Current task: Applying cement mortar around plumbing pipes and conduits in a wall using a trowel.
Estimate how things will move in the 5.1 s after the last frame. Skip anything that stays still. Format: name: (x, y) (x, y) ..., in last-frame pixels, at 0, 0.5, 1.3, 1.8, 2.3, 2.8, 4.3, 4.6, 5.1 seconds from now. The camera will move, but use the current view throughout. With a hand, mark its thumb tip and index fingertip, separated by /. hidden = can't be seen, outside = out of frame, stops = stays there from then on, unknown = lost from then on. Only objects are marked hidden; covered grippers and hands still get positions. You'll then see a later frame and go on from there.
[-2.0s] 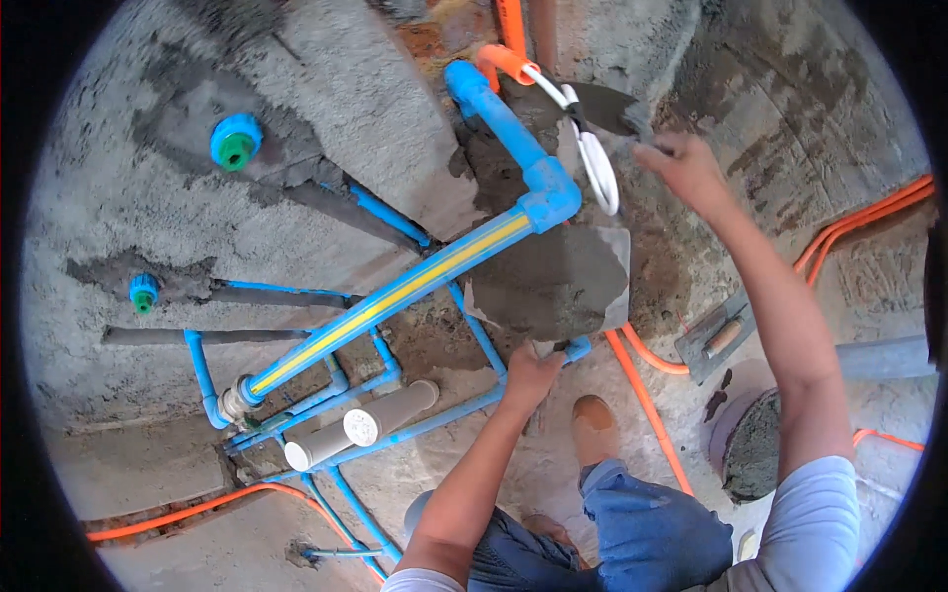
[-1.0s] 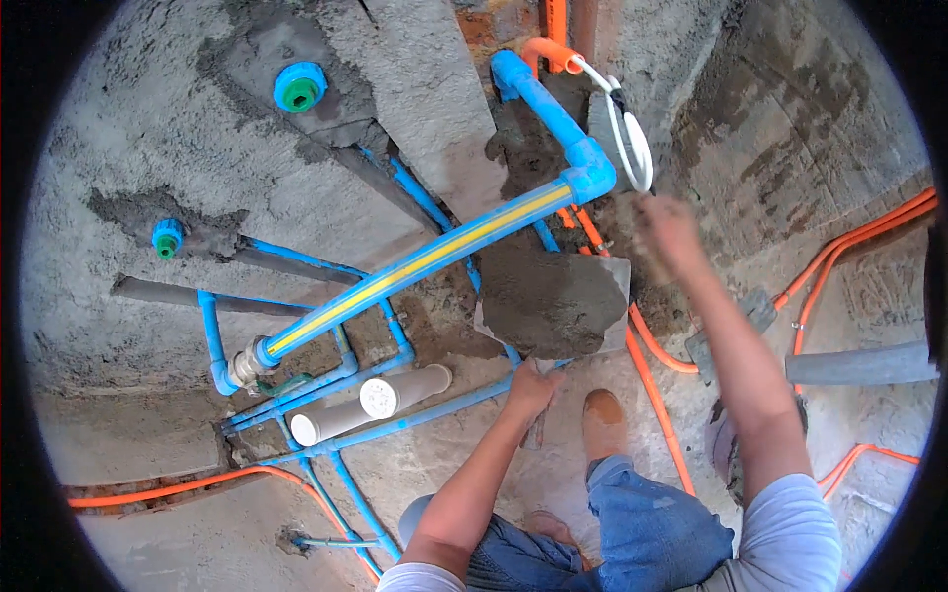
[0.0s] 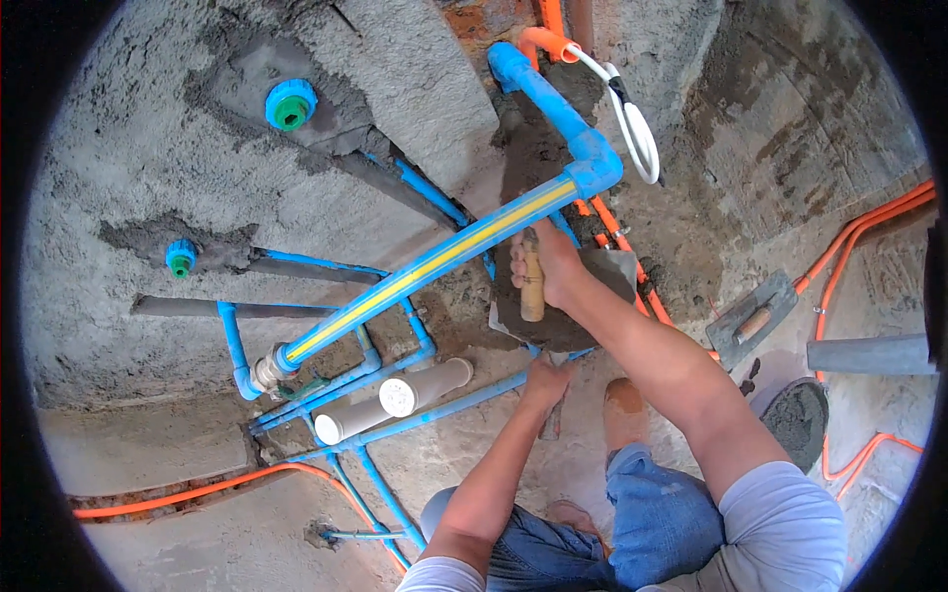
pointed trowel with wooden handle: (527, 200) (584, 282) (614, 145) (642, 152) (629, 128) (627, 260) (612, 238) (598, 261) (606, 253)
square mortar hawk board: (560, 300) (533, 281) (572, 267) (594, 221) (577, 243) (568, 257) (546, 319) stops
left hand: (575, 364)/(566, 365) (557, 344)/(549, 347) (583, 334)/(575, 334) (624, 278)/(616, 280) (606, 307)/(601, 312) (596, 323)/(590, 324) (532, 381)/(525, 377) stops
right hand: (531, 216)/(525, 242) (599, 291)/(611, 304) (633, 166)/(639, 149) (659, 180)/(661, 159) (664, 135)/(663, 118) (648, 262)/(657, 253) (612, 276)/(622, 275) (602, 292)/(613, 291) (601, 287)/(616, 291)

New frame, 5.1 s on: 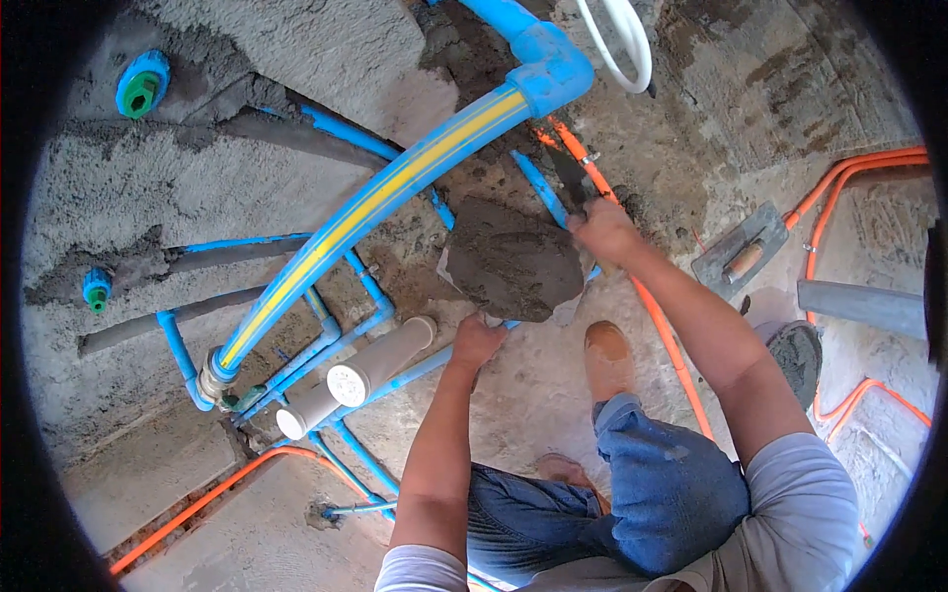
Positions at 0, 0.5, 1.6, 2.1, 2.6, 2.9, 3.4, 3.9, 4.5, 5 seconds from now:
pointed trowel with wooden handle: (573, 182) (542, 164) (502, 207) (508, 189) (499, 183) (522, 176) (565, 173) (538, 158) (579, 170) (553, 139)
right hand: (571, 222)/(589, 224) (538, 197)/(556, 202) (525, 220)/(539, 237) (514, 198)/(521, 215) (500, 194)/(505, 212) (521, 190)/(536, 206) (578, 229)/(594, 230) (543, 164)/(551, 179) (598, 225)/(612, 218) (564, 138)/(570, 152)

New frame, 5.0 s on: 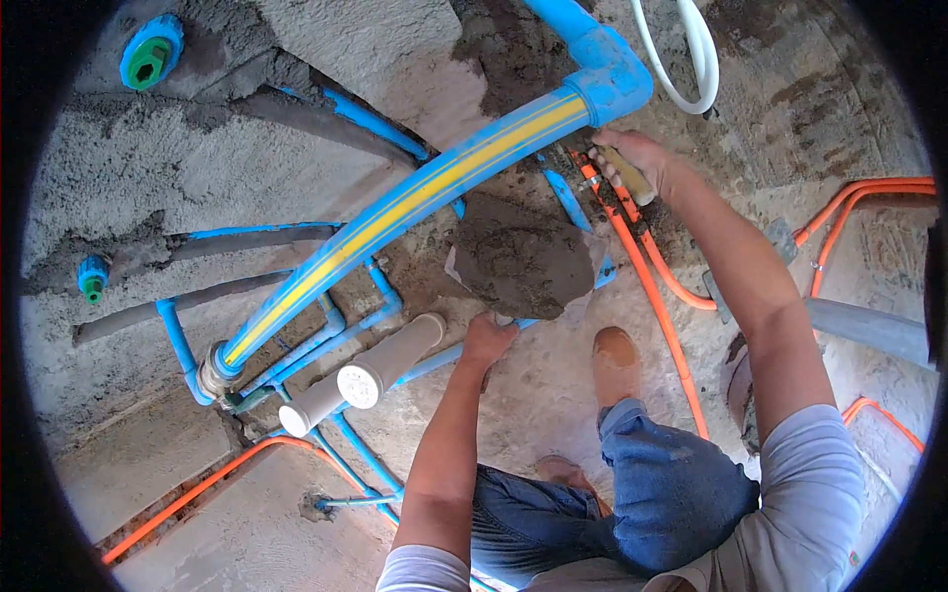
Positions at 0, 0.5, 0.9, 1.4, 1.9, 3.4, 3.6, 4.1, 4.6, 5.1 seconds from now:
pointed trowel with wooden handle: (581, 141) (602, 237) (724, 281) (812, 406) (772, 407) (819, 272) (839, 272) (698, 239) (688, 257) (704, 259)
square mortar hawk board: (521, 258) (540, 244) (638, 232) (707, 346) (721, 371) (626, 269) (620, 260) (630, 213) (656, 190) (679, 201)
left hand: (512, 329)/(501, 324) (534, 315)/(525, 316) (621, 308)/(605, 294) (646, 357)/(642, 341) (661, 370)/(661, 355) (593, 341)/(583, 320) (599, 332)/(586, 315) (630, 290)/(619, 288) (650, 290)/(632, 275) (655, 292)/(642, 273)
right hand: (592, 141)/(596, 155) (635, 267)/(645, 250) (711, 343)/(715, 327) (801, 437)/(804, 441) (763, 414)/(755, 424) (774, 259)/(775, 254) (800, 255)/(800, 253) (691, 298)/(705, 284) (701, 321)/(712, 294) (742, 301)/(753, 274)

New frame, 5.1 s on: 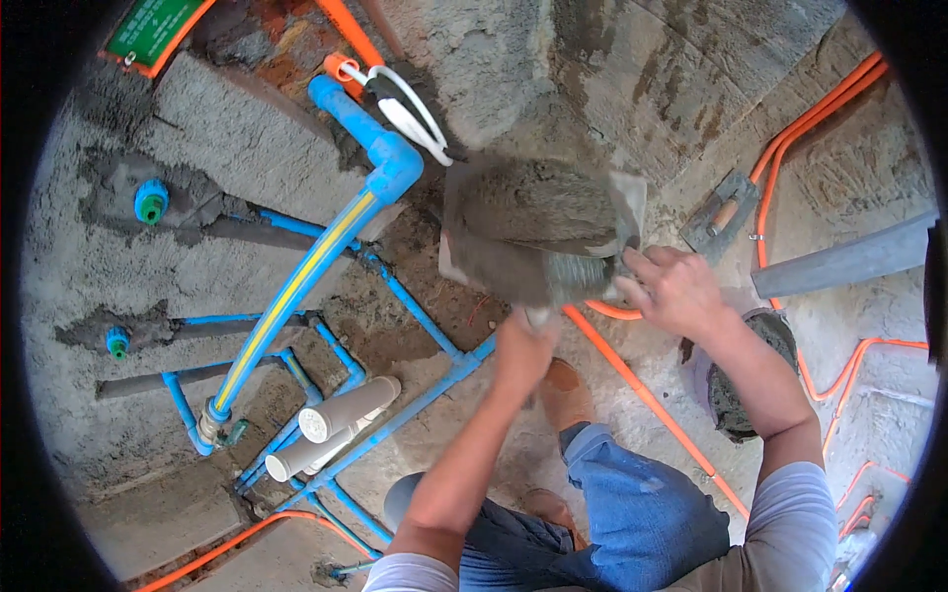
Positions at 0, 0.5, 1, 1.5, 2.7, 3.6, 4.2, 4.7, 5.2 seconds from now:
pointed trowel with wooden handle: (575, 271) (585, 220) (591, 257) (570, 128) (590, 160) (440, 39) (471, 58) (489, 79) (480, 86)
square mortar hawk board: (542, 229) (528, 227) (537, 228) (509, 213) (520, 294) (520, 294) (520, 294) (530, 296) (521, 297)
looped white cable with black tape: (409, 115) (409, 115) (409, 115) (409, 115) (394, 80) (406, 83) (413, 108) stops
left hand: (554, 315)/(540, 302) (538, 304)/(529, 303) (540, 307)/(530, 298) (531, 290)/(521, 290) (363, 123)/(353, 98) (387, 95)/(356, 78) (387, 198)/(350, 173) (536, 372)/(515, 363) (542, 356)/(539, 362)
right hand: (625, 295)/(632, 267) (637, 260)/(641, 235) (631, 273)/(632, 246) (630, 166)/(629, 140) (645, 195)/(646, 169) (517, 65)/(494, 42) (512, 89)/(524, 99) (523, 117)/(534, 103) (511, 128)/(520, 124)

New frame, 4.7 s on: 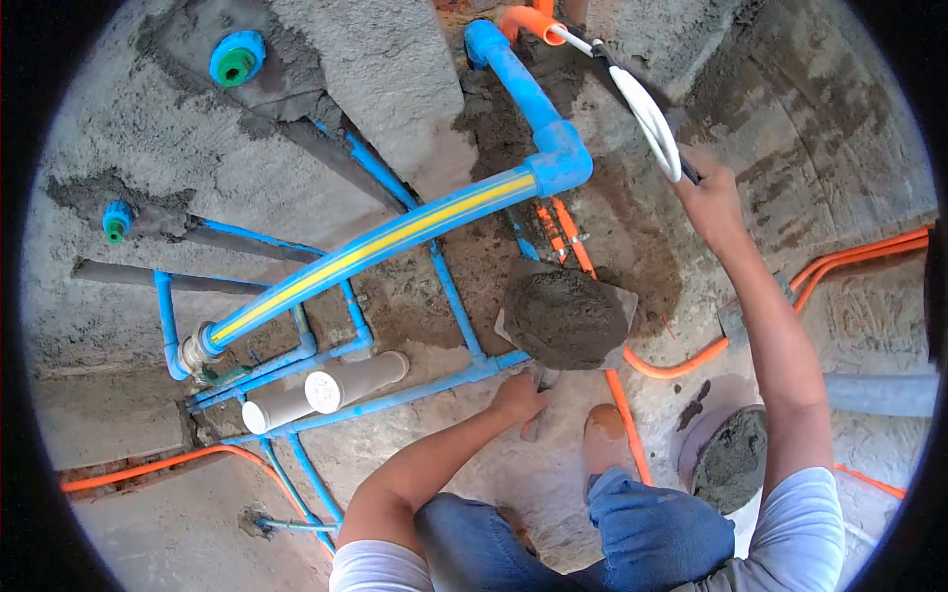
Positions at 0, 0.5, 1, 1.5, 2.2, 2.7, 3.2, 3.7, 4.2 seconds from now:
pointed trowel with wooden handle: (640, 107) (623, 106) (625, 116) (592, 303) (557, 295) (614, 255) (658, 206) (593, 55) (632, 55)
square mortar hawk board: (566, 318) (563, 318) (528, 279) (547, 234) (537, 292) (563, 255) (574, 284) (519, 212) (524, 195)
left hand: (548, 394)/(529, 378) (567, 383)/(560, 388) (531, 344)/(520, 354) (552, 328)/(544, 337) (526, 354)/(518, 348) (531, 336)/(517, 334) (569, 366)/(558, 371) (557, 287)/(554, 297) (574, 253)/(570, 259)
right hand: (660, 158)/(667, 148) (642, 162)/(643, 159) (647, 179)/(650, 170) (606, 342)/(614, 315) (594, 324)/(602, 297) (662, 295)/(667, 269) (705, 241)/(712, 218) (628, 75)/(633, 56) (668, 98)/(675, 115)

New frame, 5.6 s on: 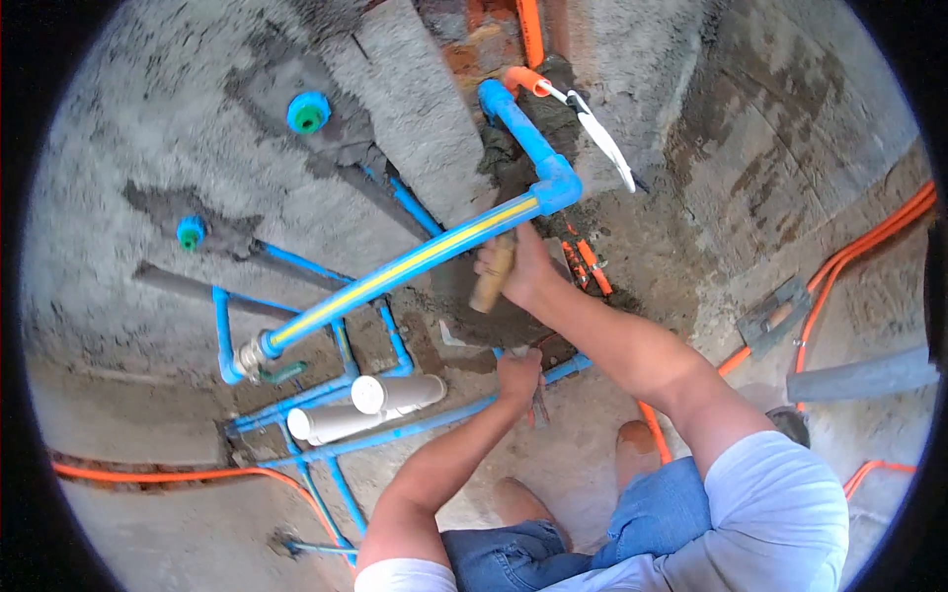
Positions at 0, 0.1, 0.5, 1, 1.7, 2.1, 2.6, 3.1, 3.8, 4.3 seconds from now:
pointed trowel with wooden handle: (507, 192) (482, 184) (517, 200) (486, 200) (584, 323) (644, 295) (786, 447) (776, 460) (748, 472) (750, 478)
square mortar hawk board: (504, 303) (504, 306) (499, 290) (497, 306) (536, 285) (536, 298) (507, 337) (524, 351) (514, 342) (526, 338)
left hand: (539, 349)/(534, 357) (535, 355)/(530, 363) (533, 339)/(531, 352) (527, 357)/(523, 366) (544, 361)/(541, 364) (549, 359)/(539, 376) (522, 391)/(518, 400) (530, 408)/(525, 414) (521, 402)/(517, 411) (522, 404)/(517, 412)
right hand: (512, 212)/(502, 233) (488, 203)/(476, 223) (520, 217)/(525, 245) (495, 217)/(488, 243) (617, 353)/(621, 333) (665, 361)/(668, 344) (781, 473)/(788, 476) (763, 490)/(767, 493) (746, 473)/(739, 483) (755, 481)/(746, 488)

